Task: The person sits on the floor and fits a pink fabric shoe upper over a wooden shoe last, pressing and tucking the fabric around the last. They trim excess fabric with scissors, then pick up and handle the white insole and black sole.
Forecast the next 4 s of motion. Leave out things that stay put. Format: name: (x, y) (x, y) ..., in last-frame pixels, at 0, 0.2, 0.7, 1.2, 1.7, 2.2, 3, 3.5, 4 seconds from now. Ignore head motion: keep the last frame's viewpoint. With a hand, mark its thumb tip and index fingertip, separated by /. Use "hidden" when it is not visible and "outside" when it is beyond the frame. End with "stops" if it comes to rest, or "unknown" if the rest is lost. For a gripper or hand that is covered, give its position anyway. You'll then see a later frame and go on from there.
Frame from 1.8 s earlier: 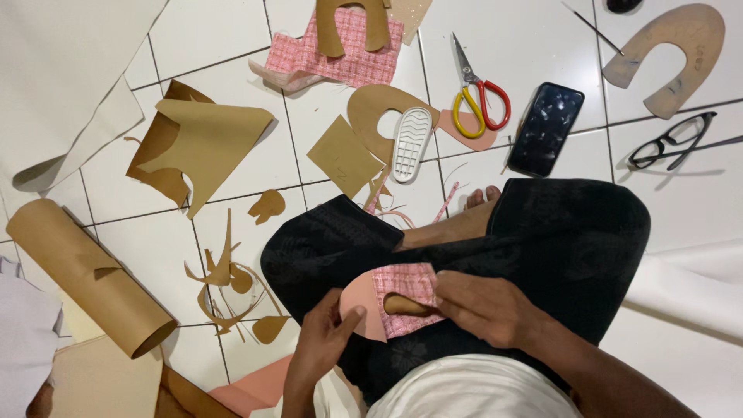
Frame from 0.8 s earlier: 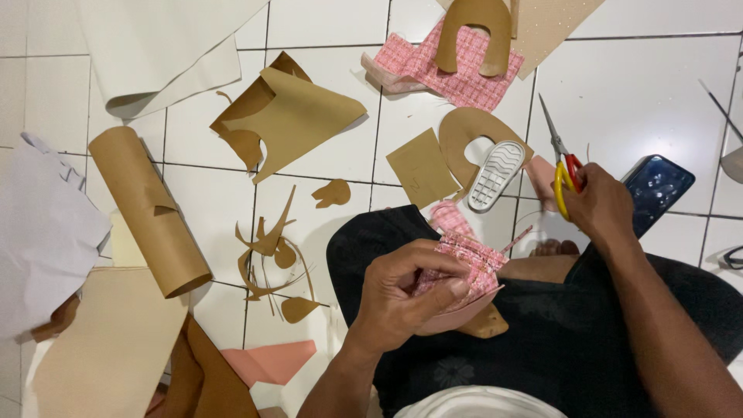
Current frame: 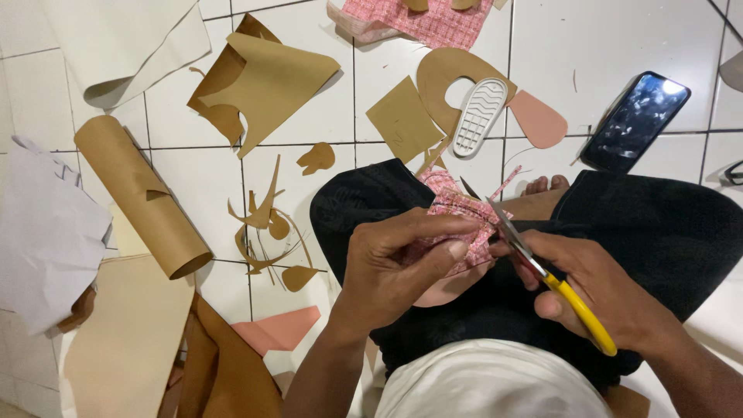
pink tweed shoe upper with peach toe cap: (462, 232) (464, 232) (470, 244) (467, 273) (496, 233) (494, 229) (481, 215) (474, 222) (470, 236)
scissors with red and yellow handles: (541, 272) (546, 275) (555, 277) (524, 221) (624, 238) (603, 242) (549, 275) (548, 275) (550, 263)
left hand: (459, 251)/(469, 226) (462, 256)/(474, 231) (467, 271)/(482, 249) (442, 280)/(455, 262) (429, 216)/(432, 201) (491, 235)/(492, 192) (481, 244)/(486, 213) (481, 255)/(489, 223) (479, 275)/(489, 245)
right hand: (536, 303)/(499, 253) (540, 311)/(518, 271) (539, 320)/(538, 276) (494, 252)/(488, 231) (520, 238)/(548, 228) (521, 253)/(531, 244) (545, 307)/(502, 243) (546, 307)/(518, 276) (527, 287)/(535, 270)

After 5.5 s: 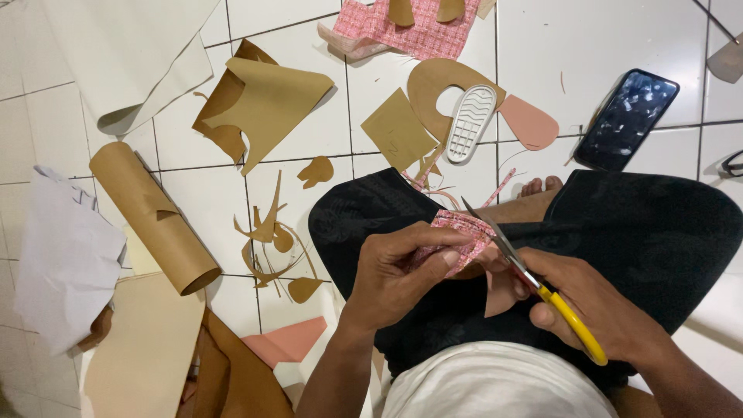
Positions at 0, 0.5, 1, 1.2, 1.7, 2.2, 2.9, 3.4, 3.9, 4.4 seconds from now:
pink tweed shoe upper with peach toe cap: (467, 244) (459, 251) (412, 237) (405, 238) (476, 276) (488, 260) (483, 292) (473, 302) (478, 309) (456, 311)
scissors with red and yellow handles: (532, 279) (542, 267) (527, 121) stops
left hand: (452, 259)/(463, 238) (441, 259)/(454, 239) (380, 237)/(381, 207) (383, 224)/(383, 195) (440, 270)/(408, 227) (471, 295)/(471, 255) (454, 342)/(454, 304) (439, 332)/(441, 292) (438, 337)/(440, 302) (397, 267)/(410, 256)
right hand: (537, 310)/(505, 271) (518, 288)/(533, 280) (523, 147)/(539, 118) (478, 263)/(466, 178) (492, 270)/(479, 258) (534, 243)/(540, 225) (543, 260)/(541, 250) (556, 264)/(561, 256) (568, 282)/(576, 273) (580, 292)/(574, 270)

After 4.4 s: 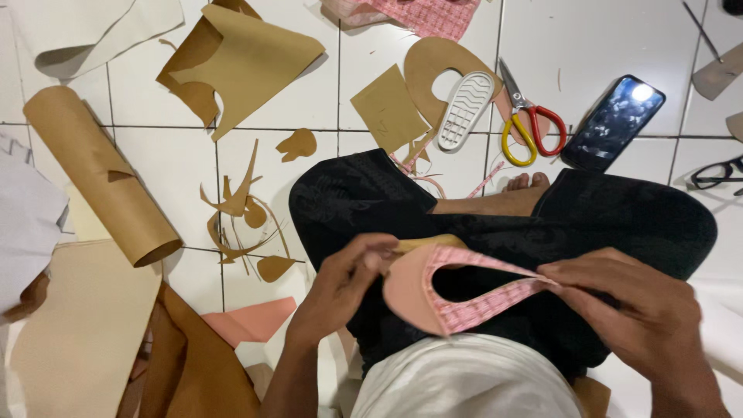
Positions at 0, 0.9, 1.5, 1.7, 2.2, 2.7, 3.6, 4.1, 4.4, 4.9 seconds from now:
pink tweed shoe upper with peach toe cap: (439, 300) (423, 253) (425, 229) (414, 228) (415, 223) (440, 248) (415, 236) (427, 225) (441, 219) (437, 215)
wooden shoe last: (424, 244) (465, 268) (479, 244) (477, 237) (485, 239) (493, 306) (498, 244) (499, 241) (497, 239) (491, 227)
left hand: (383, 252)/(395, 241) (398, 249)/(411, 227) (398, 215)/(412, 205) (382, 204)/(405, 203) (376, 203)/(396, 200) (356, 250)/(369, 226) (377, 214)/(393, 218) (383, 210)/(404, 214) (387, 200)/(408, 210) (407, 202)/(416, 200)
right hand: (559, 287)/(556, 266) (522, 286)/(521, 274) (525, 262)/(526, 247) (519, 257)/(521, 242) (524, 260)/(531, 240) (530, 336)/(530, 313) (527, 268)/(529, 249) (553, 249)/(558, 232) (562, 241)/(567, 226) (558, 232)/(561, 217)

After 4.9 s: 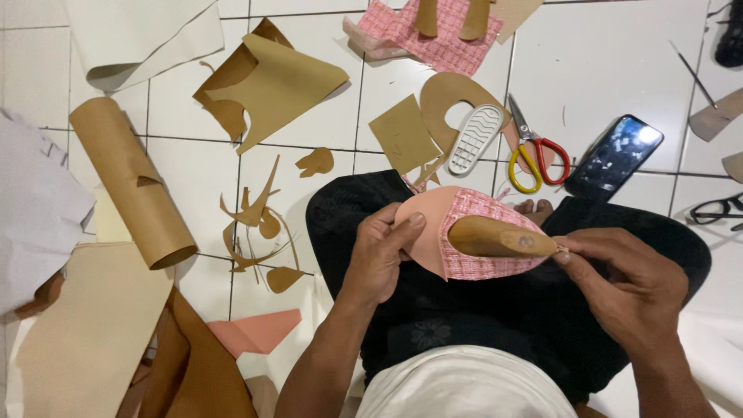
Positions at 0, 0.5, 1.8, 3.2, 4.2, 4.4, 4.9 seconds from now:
pink tweed shoe upper with peach toe cap: (446, 232) (440, 228) (472, 298) (489, 241) (508, 219) (501, 242) (504, 247)
wooden shoe last: (497, 239) (488, 231) (470, 345) (482, 288) (536, 240) (542, 257) (553, 256)
left hand: (417, 217)/(427, 217) (410, 209)/(423, 208) (480, 284)/(473, 251) (463, 225)/(464, 217) (482, 230)/(483, 217) (472, 230)/(475, 229) (485, 252)/(474, 210)
right hand: (561, 255)/(564, 240) (546, 251)/(547, 234) (488, 298)/(486, 284) (533, 242)/(524, 242) (491, 248)/(524, 191) (521, 284)/(521, 218) (533, 282)/(520, 214)

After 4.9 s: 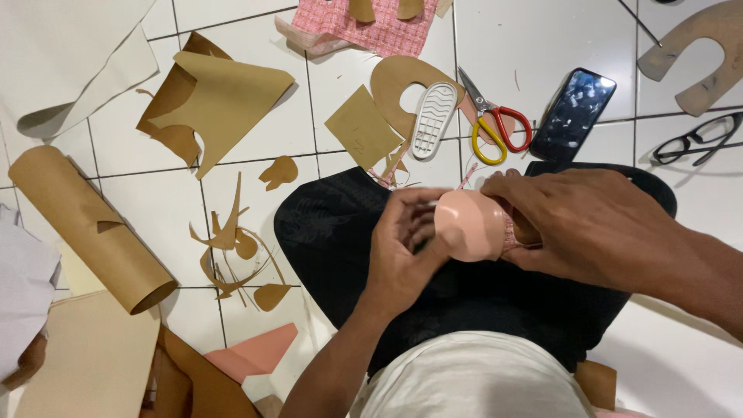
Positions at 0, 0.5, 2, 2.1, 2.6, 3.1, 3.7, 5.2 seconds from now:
pink tweed shoe upper with peach toe cap: (476, 226) (468, 244) (421, 232) (419, 233) (414, 238) (408, 251) (421, 260) (460, 280)
wooden shoe last: (525, 228) (515, 240) (466, 227) (466, 229) (460, 238) (453, 255) (457, 243) (475, 327)
left hand: (457, 237)/(440, 195) (491, 285)/(462, 212) (405, 230)/(409, 199) (402, 230)/(409, 202) (390, 230)/(409, 207) (388, 233)/(411, 212) (391, 224)/(418, 214) (407, 307)/(409, 253)
right hand: (511, 255)/(487, 190) (510, 280)/(501, 214) (509, 260)/(523, 214) (515, 258)/(524, 213) (526, 254)/(525, 234) (513, 285)/(510, 239) (522, 256)/(532, 239) (549, 310)/(553, 298)

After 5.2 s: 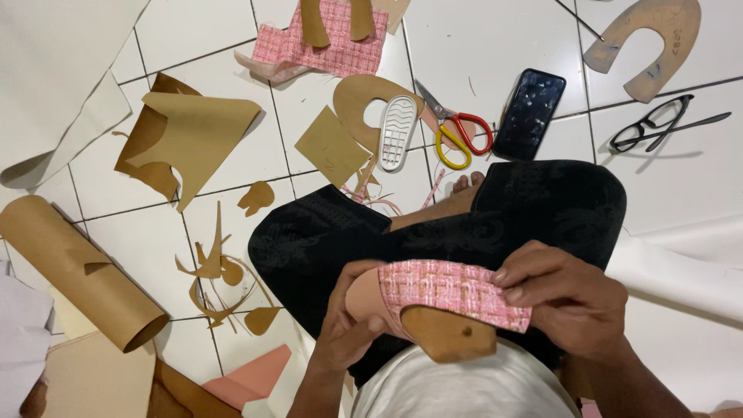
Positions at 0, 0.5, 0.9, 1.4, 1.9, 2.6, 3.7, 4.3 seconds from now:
pink tweed shoe upper with peach toe cap: (430, 288) (416, 310) (417, 308) (414, 314) (415, 312) (418, 274) (405, 303) (409, 336)
wooden shoe last: (447, 333) (439, 273) (438, 268) (442, 285) (444, 287) (467, 265) (445, 295) (438, 303)
left hand: (381, 319)/(382, 265) (388, 306)/(389, 256) (386, 300)/(391, 253) (388, 307)/(400, 259) (388, 305)/(406, 260) (388, 280)/(389, 244) (390, 315)/(401, 272) (375, 316)/(393, 277)
right hand: (515, 309)/(516, 298) (497, 278)/(510, 217) (507, 278)/(509, 263) (506, 267)/(508, 252) (504, 274)/(507, 250) (526, 249)/(533, 243) (502, 286)/(497, 260) (505, 299)/(487, 267)

